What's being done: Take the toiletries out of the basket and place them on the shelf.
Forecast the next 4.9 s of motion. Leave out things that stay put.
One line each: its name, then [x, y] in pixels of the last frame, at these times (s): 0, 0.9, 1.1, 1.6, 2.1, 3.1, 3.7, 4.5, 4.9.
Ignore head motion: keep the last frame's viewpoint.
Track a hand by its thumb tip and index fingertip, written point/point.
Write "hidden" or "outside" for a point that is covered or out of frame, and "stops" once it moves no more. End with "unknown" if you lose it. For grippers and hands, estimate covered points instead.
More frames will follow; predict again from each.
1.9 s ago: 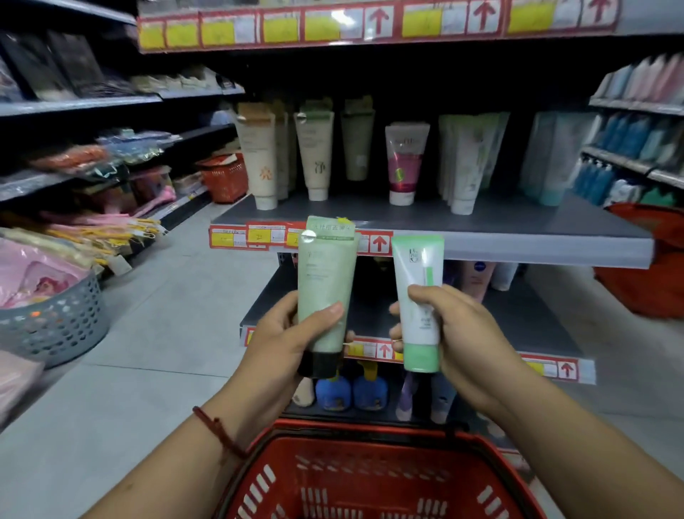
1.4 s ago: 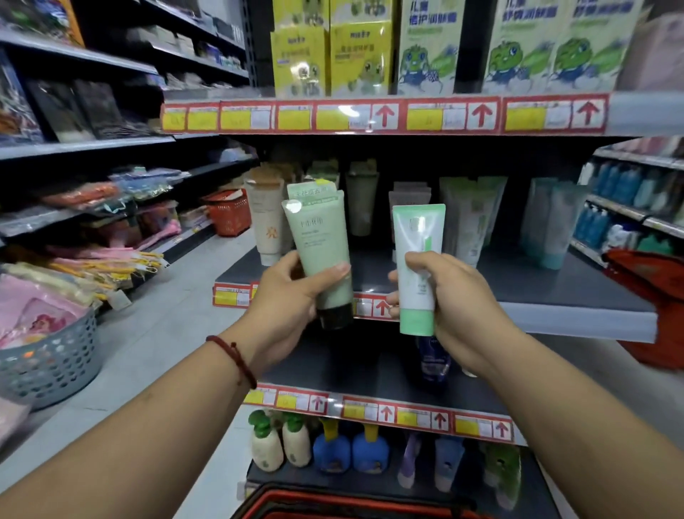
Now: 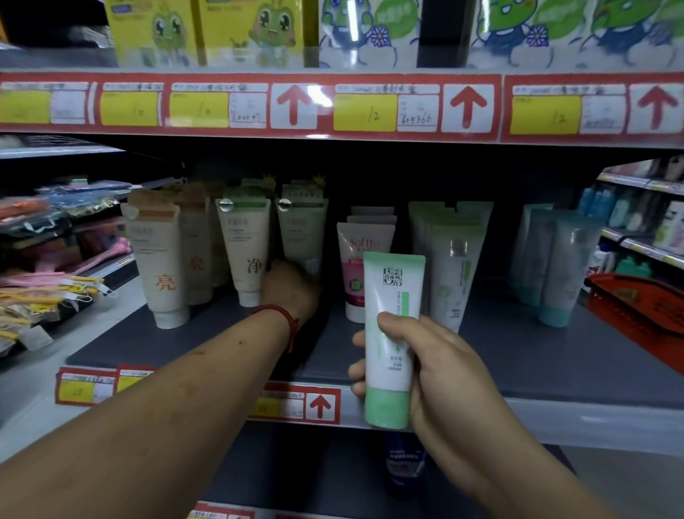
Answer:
white tube with green cap: [391, 337] [589, 342] [604, 323] [493, 259] [486, 255] [483, 250] [482, 256] stops
left hand: [317, 277]/[295, 280] [385, 295]/[380, 285] [422, 312]/[421, 297] [412, 333]/[416, 322] [425, 340]/[419, 328] [415, 342]/[415, 328] [431, 350]/[414, 330] outside outside
right hand: [380, 318]/[363, 319] [567, 324]/[544, 318] [578, 306]/[565, 300] [489, 254]/[483, 242] [479, 272]/[480, 252] [473, 299]/[476, 277] [483, 319]/[499, 308] outside outside

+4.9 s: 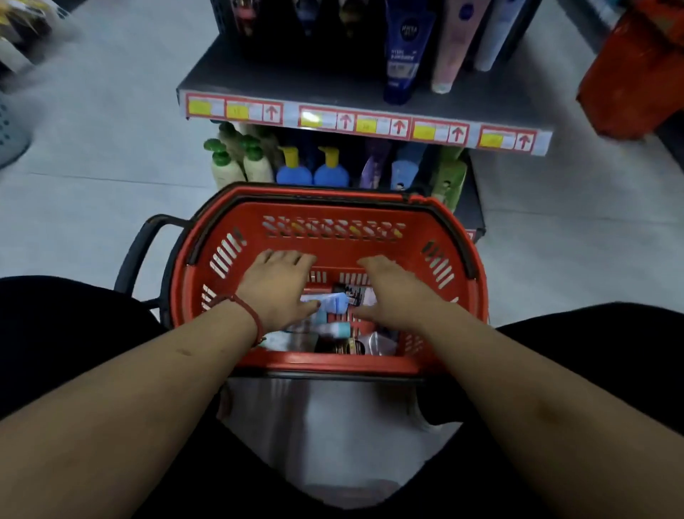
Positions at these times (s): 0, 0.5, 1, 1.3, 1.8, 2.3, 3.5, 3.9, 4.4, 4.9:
white tube with green cap: [286, 341] [286, 341] [286, 341] [306, 342] [303, 290] [280, 122] [298, 97] [294, 101] [301, 100] [313, 84]
pale blue tube with teal cap: [324, 330] [324, 330] [324, 330] [312, 330] [350, 271] [397, 85] [414, 102] [414, 105] [416, 103] [389, 83]
left hand: [320, 301]/[312, 257] [289, 340]/[291, 318] [286, 346]/[290, 335] [286, 359]/[284, 347] [293, 309]/[289, 303] [281, 160]/[287, 152] [331, 132]/[320, 126] [326, 137]/[315, 129] [330, 138]/[320, 128] [313, 128]/[333, 117]
right hand: [351, 314]/[358, 267] [346, 337]/[348, 302] [324, 339]/[328, 319] [336, 331]/[331, 320] [350, 284]/[364, 289] [402, 107]/[375, 113] [403, 113]/[384, 122] [404, 114]/[387, 120] [406, 114]/[386, 124] [391, 104]/[372, 103]

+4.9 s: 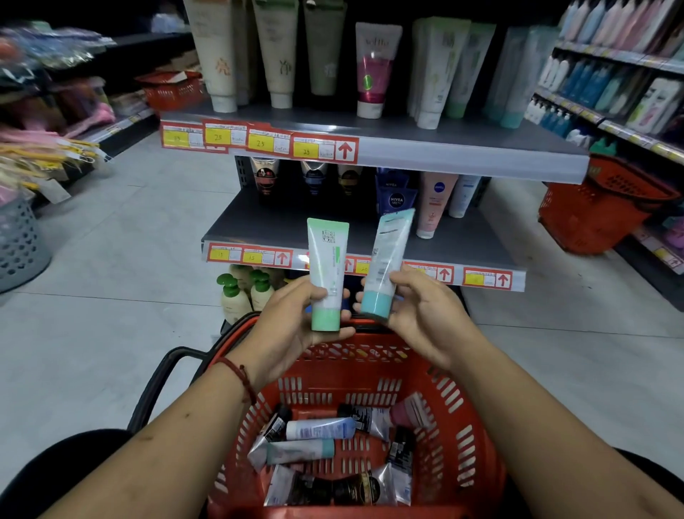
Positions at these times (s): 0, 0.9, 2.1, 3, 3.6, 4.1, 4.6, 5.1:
white tube with green cap: [327, 274] [342, 262] [497, 68] [487, 66] [473, 66] [476, 66] [464, 71] [437, 73]
pale blue tube with teal cap: [387, 263] [413, 263] [569, 75] [544, 82] stops
left hand: [324, 293]/[339, 282] [339, 278]/[358, 268] [520, 80]/[501, 75] [499, 91]/[473, 82] [480, 93]/[455, 86] [481, 93]/[458, 91] [474, 94]/[450, 90] [453, 96]/[431, 92]
right hand: [389, 277]/[373, 272] [391, 284]/[398, 263] [539, 92]/[546, 83] [518, 110]/[529, 96] [517, 109]/[529, 94] [516, 111]/[527, 95] [519, 108]/[529, 90] [516, 111]/[525, 97]

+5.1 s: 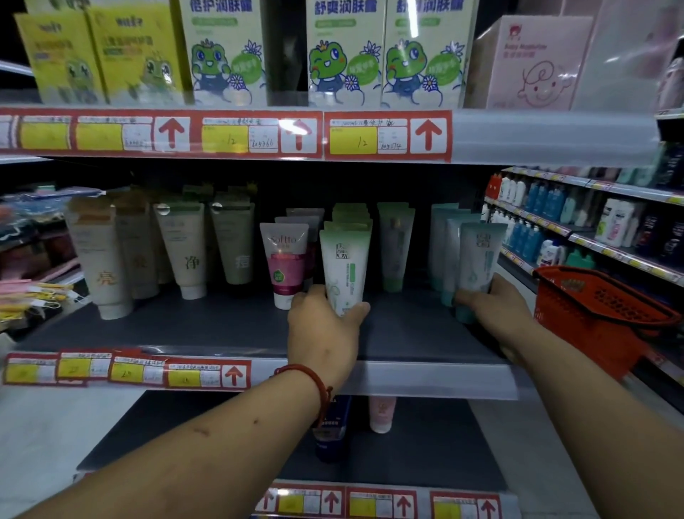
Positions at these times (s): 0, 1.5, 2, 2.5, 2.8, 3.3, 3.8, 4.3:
white tube with green cap: [345, 273] [397, 248] [404, 260] stops
left hand: [367, 298]/[344, 289] [412, 270]/[386, 271] [439, 290]/[412, 295] [298, 393]/[277, 321] outside/[184, 496] outside outside outside
right hand: [452, 298]/[461, 278] [452, 297]/[459, 281] [460, 312]/[485, 288] [396, 399]/[413, 336] outside/[294, 512] outside outside outside

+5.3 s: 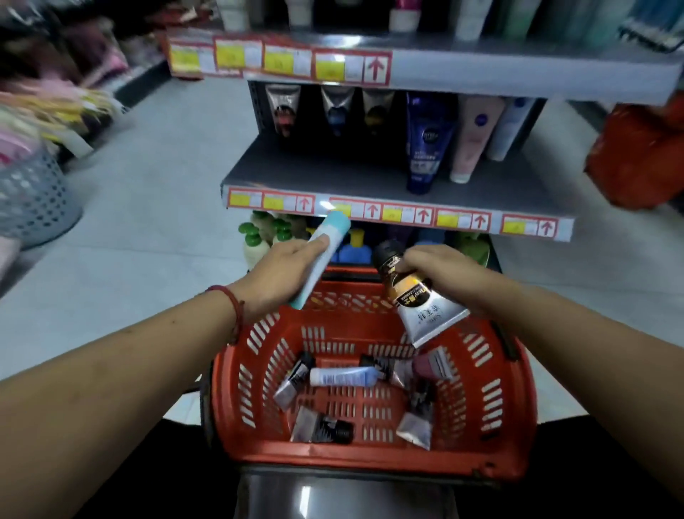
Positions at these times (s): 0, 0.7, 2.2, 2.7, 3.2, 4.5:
pale blue tube with teal cap: [318, 259] [308, 203] [309, 154] [302, 140] [298, 137] [457, 48]
silver and black tube with gold label: [417, 296] [389, 224] [374, 184] [378, 112] [383, 121] hidden
left hand: [327, 234]/[318, 269] [307, 193]/[286, 190] [333, 161]/[323, 157] [323, 143]/[317, 140] [320, 136]/[315, 135] [463, 58]/[470, 61]
right hand: [393, 264]/[400, 275] [404, 205]/[406, 207] [344, 197]/[363, 184] [350, 126]/[362, 128] [352, 129]/[365, 133] [428, 171]/[439, 166]

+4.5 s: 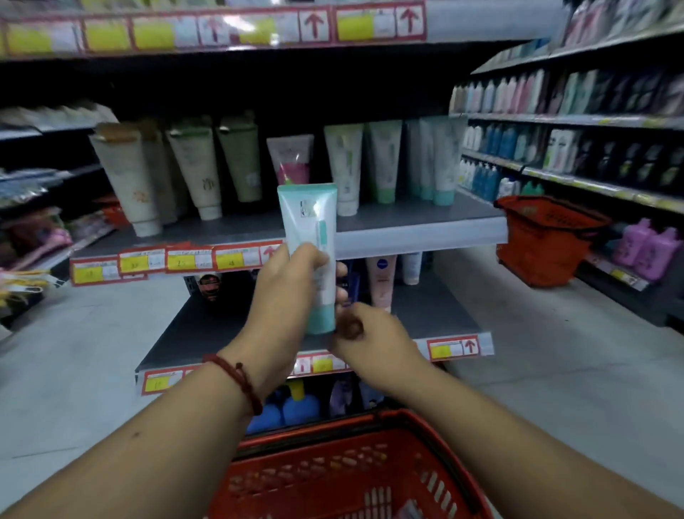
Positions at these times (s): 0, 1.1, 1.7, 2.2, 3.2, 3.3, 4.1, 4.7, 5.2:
pale blue tube with teal cap: [312, 255] [472, 155] [466, 158] [468, 157] hidden hidden hidden hidden [440, 186]
silver tube with black cap: outside outside outside outside outside outside outside outside [227, 448]
light blue tube with white cap: outside outside outside outside outside outside outside outside [325, 397]
left hand: [322, 258]/[333, 253] [463, 168]/[456, 156] [458, 186]/[445, 166] [463, 184]/[438, 175] outside/[280, 483] outside outside outside [238, 460]/[244, 430]
right hand: [328, 340]/[336, 335] [408, 274]/[412, 272] [428, 210]/[434, 208] [441, 218]/[447, 211] outside/[316, 480] outside outside outside/[315, 509] [332, 385]/[343, 387]

